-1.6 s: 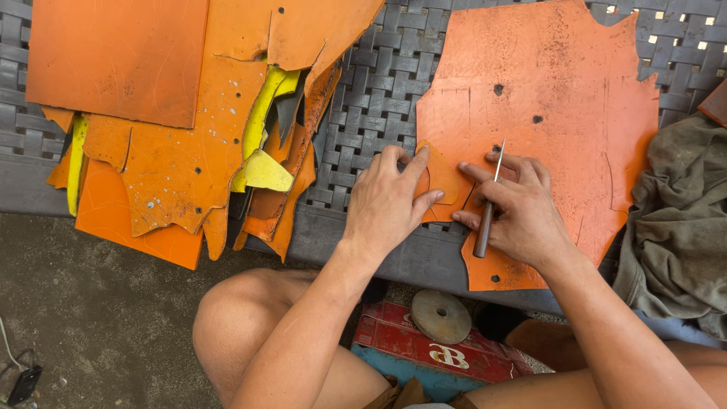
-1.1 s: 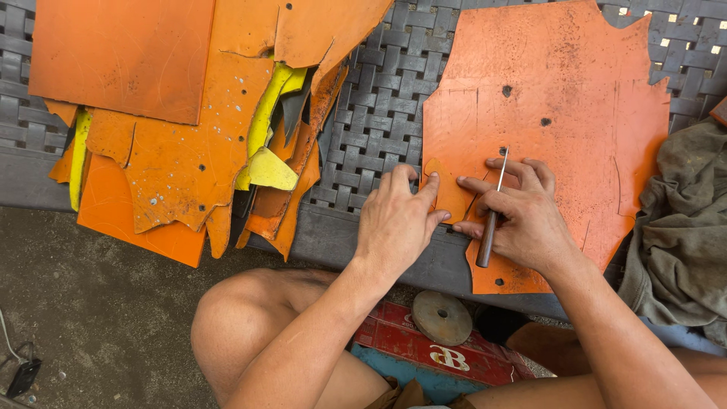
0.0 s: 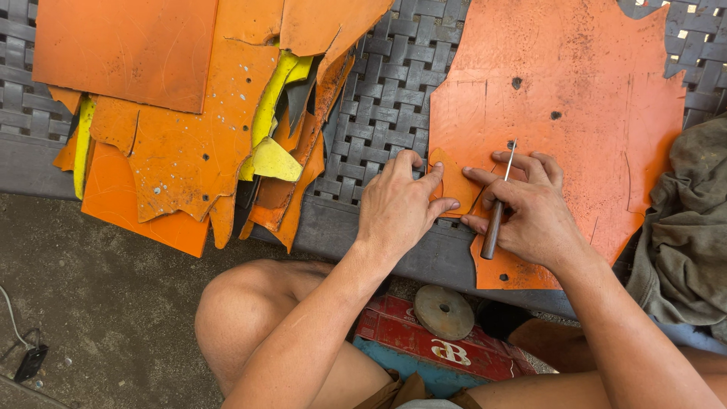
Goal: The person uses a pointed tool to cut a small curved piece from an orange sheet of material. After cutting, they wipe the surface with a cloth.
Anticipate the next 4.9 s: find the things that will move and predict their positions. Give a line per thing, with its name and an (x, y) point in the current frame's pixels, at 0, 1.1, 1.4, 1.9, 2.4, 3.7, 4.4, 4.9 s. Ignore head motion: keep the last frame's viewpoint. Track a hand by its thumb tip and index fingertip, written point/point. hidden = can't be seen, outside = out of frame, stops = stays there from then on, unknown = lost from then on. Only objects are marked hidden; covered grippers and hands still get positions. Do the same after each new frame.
wooden-handled awl: (499, 204) (514, 193) (523, 188) (516, 192) (516, 194) (508, 194) (538, 192) (473, 87)
small curved orange template: (452, 182) (450, 183) (450, 171) (458, 152) (454, 182) (461, 179) (460, 164) (460, 157)
left hand: (456, 208)/(439, 168) (444, 225)/(452, 166) (451, 165)/(440, 155) (457, 150)/(456, 141) (458, 170)/(450, 150) (457, 207)/(446, 165) (438, 205)/(451, 172) (451, 207)/(446, 198)
right hand: (464, 229)/(489, 209) (480, 207)/(510, 204) (487, 197)/(518, 197) (479, 206)/(510, 200) (474, 213)/(508, 205) (471, 217)/(499, 204) (503, 163)/(507, 165) (440, 92)/(447, 123)

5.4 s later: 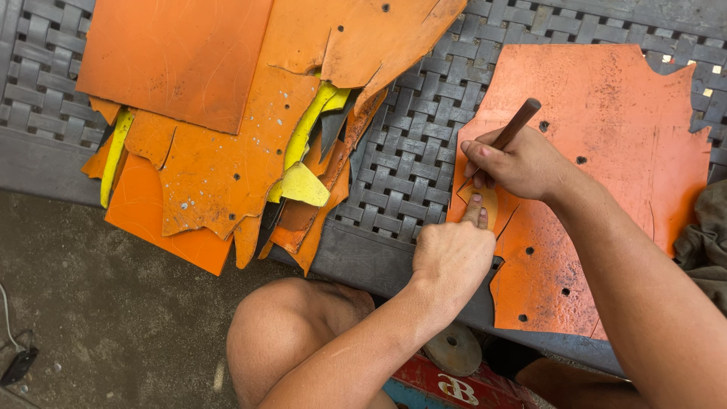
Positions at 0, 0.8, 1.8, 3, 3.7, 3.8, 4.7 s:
wooden-handled awl: (500, 143) (552, 163) (529, 328) (699, 309) (474, 192) (472, 197) (515, 136)
small curved orange template: (484, 201) (480, 203) (478, 207) (473, 213) (478, 231) (477, 235) (477, 212)
left hand: (471, 247)/(462, 241) (465, 240)/(464, 220) (472, 234)/(467, 237) (503, 246)/(493, 242) (502, 235)/(497, 217) (501, 234)/(497, 215) (488, 221)/(488, 195)
right hand: (468, 145)/(474, 175) (519, 149)/(507, 171) (510, 291)/(495, 286) (690, 288)/(621, 266) (444, 195)/(463, 221) (442, 201)/(460, 224) (485, 127)/(486, 150)

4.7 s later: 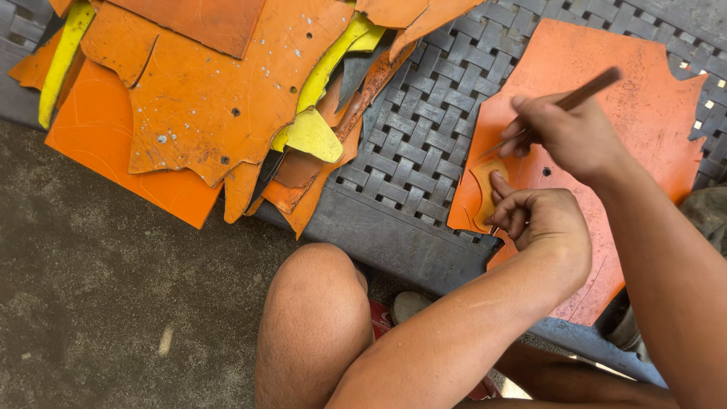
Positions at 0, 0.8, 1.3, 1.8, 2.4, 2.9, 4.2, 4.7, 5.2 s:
wooden-handled awl: (551, 112) (677, 360) (658, 257) (665, 223) (646, 228) (564, 243) (560, 246) (561, 242) (601, 243)
small curved orange template: (487, 191) (478, 226) (501, 201) (488, 244) (530, 210) (534, 201) (537, 208) (536, 206) (540, 210)
large orange sheet with holes: (582, 168) (582, 168) (566, 181) (552, 177) (542, 174) (560, 173) (568, 177) stops
left hand: (498, 201)/(499, 175) (449, 269)/(462, 227) (477, 190)/(487, 188) (464, 222)/(487, 226) (521, 202)/(528, 190) (534, 239)/(522, 187) (515, 234)/(523, 201) (514, 226)/(523, 196) (498, 211)/(523, 198)
right hand: (523, 98)/(515, 124) (646, 335)/(643, 321) (626, 242)/(644, 233) (609, 212)/(654, 220) (597, 225)/(634, 225) (533, 250)/(547, 224) (531, 248)/(540, 230) (530, 245)/(541, 227) (568, 242)/(576, 221)

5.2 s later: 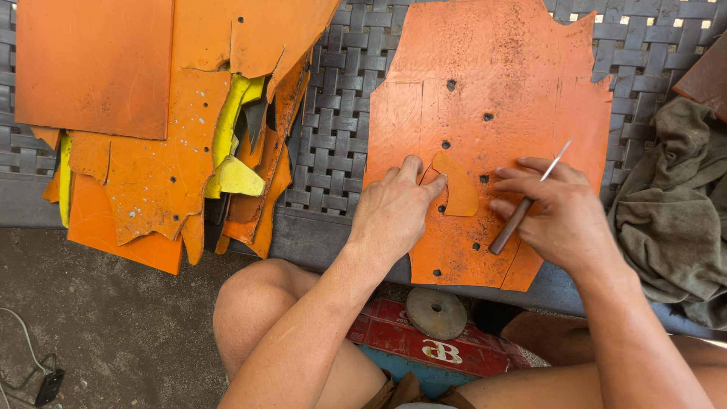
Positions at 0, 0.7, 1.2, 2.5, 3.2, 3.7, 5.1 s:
wooden-handled awl: (527, 201) (499, 209) (498, 213) (524, 200) (513, 206) (516, 207) (528, 173)
small curved orange template: (459, 185) (457, 185) (457, 183) (463, 186) (464, 186) (462, 178) (457, 166)
left hand: (416, 198)/(442, 177) (426, 202)/(441, 178) (441, 206)/(440, 178) (452, 206)/(442, 176) (451, 203)/(438, 190) (451, 209)/(453, 174) (456, 203)/(449, 208)
right hand: (493, 209)/(498, 185) (471, 224)/(478, 200) (470, 224)/(476, 202) (488, 213)/(502, 195) (476, 224)/(483, 189) (482, 219)/(503, 199) (501, 152)/(487, 168)

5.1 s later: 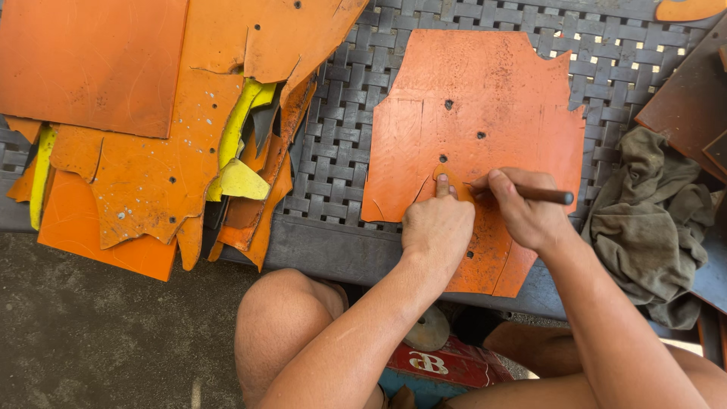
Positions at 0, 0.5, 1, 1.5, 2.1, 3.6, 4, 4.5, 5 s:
wooden-handled awl: (518, 191) (534, 261) (503, 263) (607, 259) (444, 174) (433, 132) (472, 106) (600, 259) (547, 256)
small curved orange template: (452, 182) (448, 180) (443, 176) (438, 172) hidden (456, 200) (456, 194) (416, 237) (420, 214)
left hand: (450, 217)/(442, 222) (453, 200)/(447, 211) (463, 200)/(461, 204) (467, 206)/(469, 202) (499, 223)/(482, 211) (476, 216)/(475, 214) (473, 205)/(464, 182) (420, 269)/(403, 236) (406, 249)/(394, 232)
right hand: (495, 171)/(480, 185) (520, 235)/(491, 238) (480, 237)/(471, 252) (586, 216)/(559, 215) (412, 182)/(438, 203) (405, 142)/(433, 162) (443, 111)/(456, 135) (562, 252)/(577, 245) (516, 250)/(544, 242)

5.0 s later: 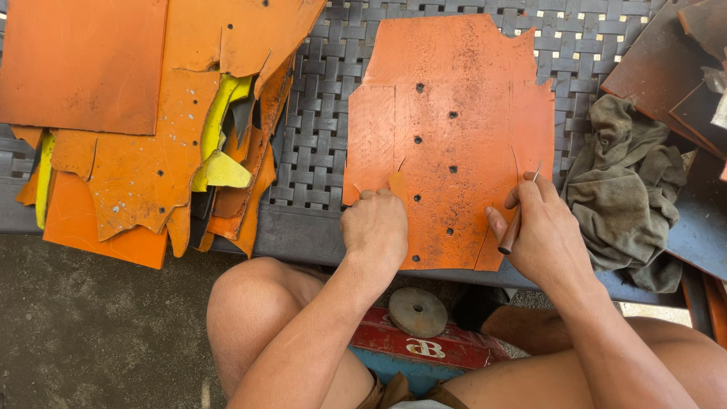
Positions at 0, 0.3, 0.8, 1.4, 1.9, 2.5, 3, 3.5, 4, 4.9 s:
wooden-handled awl: (518, 216) (514, 211) (515, 204) (478, 189) (480, 182) (481, 182) (481, 179) (483, 177) (485, 176) (493, 172)
small curved orange template: (399, 189) (447, 206) (440, 191) (450, 156) (449, 155) (448, 153) stops
large orange sheet with holes: (451, 141) (436, 136) (441, 132) stops
left hand: (387, 223)/(376, 208) (413, 207)/(415, 194) (420, 178)/(437, 157) (447, 181)/(439, 148) (448, 188)/(432, 147) (451, 188)/(427, 150) (446, 183)/(425, 151) (444, 184)/(426, 151) (444, 184)/(426, 150) (440, 175)/(424, 151)
right hand: (489, 213)/(515, 203) (485, 215)/(510, 205) (489, 206)/(512, 198) (458, 193)/(470, 181) (459, 191)/(467, 164) (462, 189)/(465, 160) (464, 186)/(464, 152) (467, 181)/(465, 149) (476, 181)/(469, 158) (470, 175)/(490, 172)

